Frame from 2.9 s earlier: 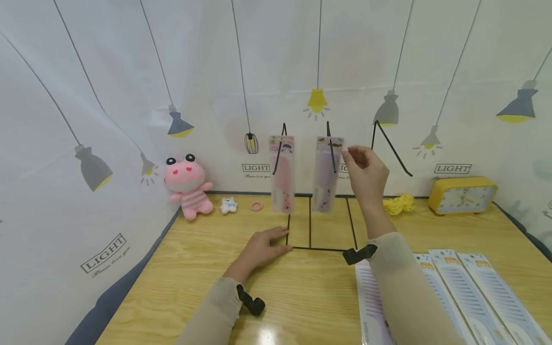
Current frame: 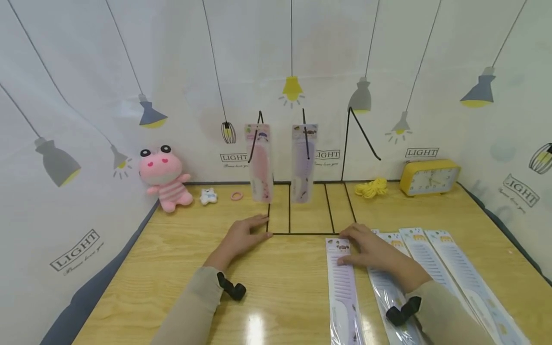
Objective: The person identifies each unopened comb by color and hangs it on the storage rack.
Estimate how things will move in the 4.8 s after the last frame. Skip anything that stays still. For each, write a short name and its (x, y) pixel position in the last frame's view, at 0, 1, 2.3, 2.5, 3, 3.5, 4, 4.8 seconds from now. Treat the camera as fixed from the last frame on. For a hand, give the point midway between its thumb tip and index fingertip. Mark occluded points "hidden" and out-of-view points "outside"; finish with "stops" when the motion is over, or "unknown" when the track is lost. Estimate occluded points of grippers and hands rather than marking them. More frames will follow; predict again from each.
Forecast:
purple comb in clear packaging: (343, 290) (347, 270) (302, 191) (306, 197) (306, 194) (304, 194) (301, 182) (299, 174)
right hand: (335, 245) (353, 212) (314, 154) (316, 159) (316, 161) (314, 161) (312, 150) (313, 144)

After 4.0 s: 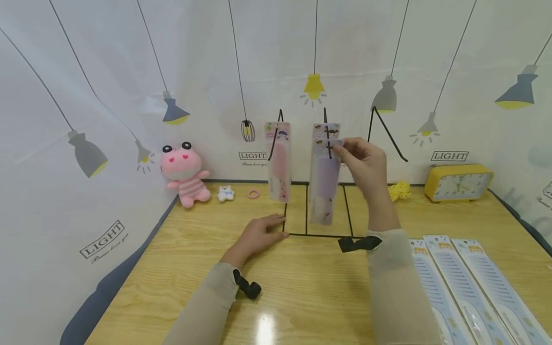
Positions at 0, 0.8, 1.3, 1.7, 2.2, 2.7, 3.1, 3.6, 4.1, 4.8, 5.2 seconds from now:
purple comb in clear packaging: (325, 181) (322, 173) stops
right hand: (333, 149) (334, 144) (335, 141) (336, 141) (337, 141) (341, 141) (336, 144) (333, 142) (332, 145) (368, 216) (390, 233)

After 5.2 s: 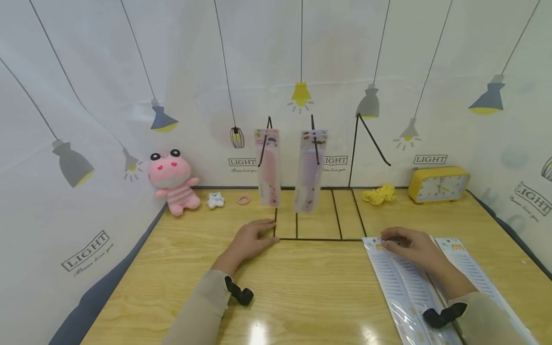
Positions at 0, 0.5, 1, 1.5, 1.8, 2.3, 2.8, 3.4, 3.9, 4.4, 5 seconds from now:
blue comb in clear packaging: (392, 290) (392, 290) (392, 290) (394, 290) (394, 291) (393, 291) (394, 284) (389, 282) (390, 282) (397, 262) (384, 213)
right hand: (377, 235) (375, 242) (375, 241) (377, 240) (378, 239) (378, 239) (384, 227) (386, 221) (386, 223) (404, 199) (402, 173)

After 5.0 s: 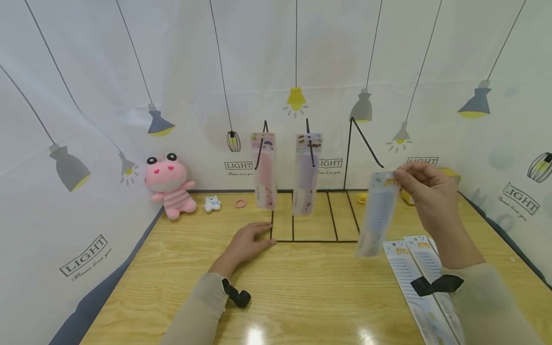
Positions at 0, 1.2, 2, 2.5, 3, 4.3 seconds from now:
blue comb in clear packaging: (378, 214) (371, 206) (359, 187) (351, 173) stops
right hand: (394, 174) (384, 165) (371, 148) (366, 139) (371, 140) (377, 171)

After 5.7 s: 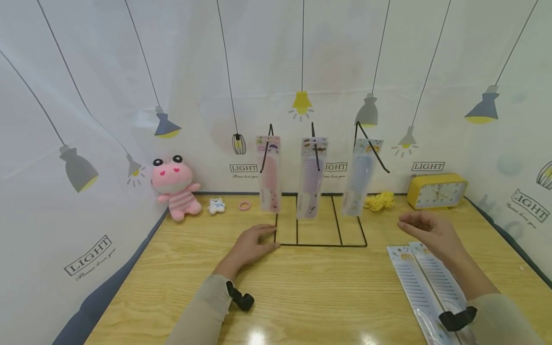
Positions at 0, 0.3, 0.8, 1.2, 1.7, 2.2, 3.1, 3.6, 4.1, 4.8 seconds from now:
blue comb in clear packaging: (417, 295) (417, 295) (417, 295) (417, 295) (417, 295) (418, 296) (417, 295) (415, 291) (419, 270) (384, 222)
right hand: (395, 220) (396, 233) (396, 245) (397, 246) (398, 247) (398, 247) (399, 244) (405, 236) (423, 213) (396, 189)

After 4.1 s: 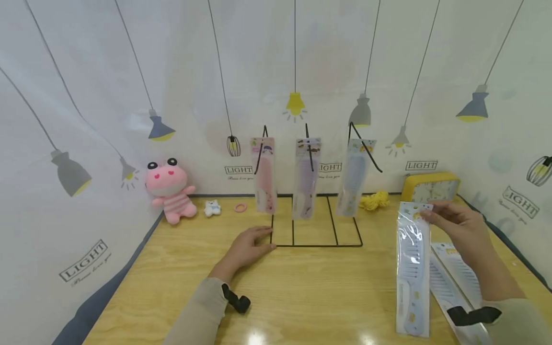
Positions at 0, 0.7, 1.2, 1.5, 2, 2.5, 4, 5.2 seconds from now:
blue comb in clear packaging: (413, 268) (378, 221) (372, 212) (372, 210) (365, 202) (360, 193) (354, 179) (354, 179)
right hand: (416, 211) (390, 188) (383, 175) (384, 175) (376, 168) (370, 160) (364, 148) (375, 160)

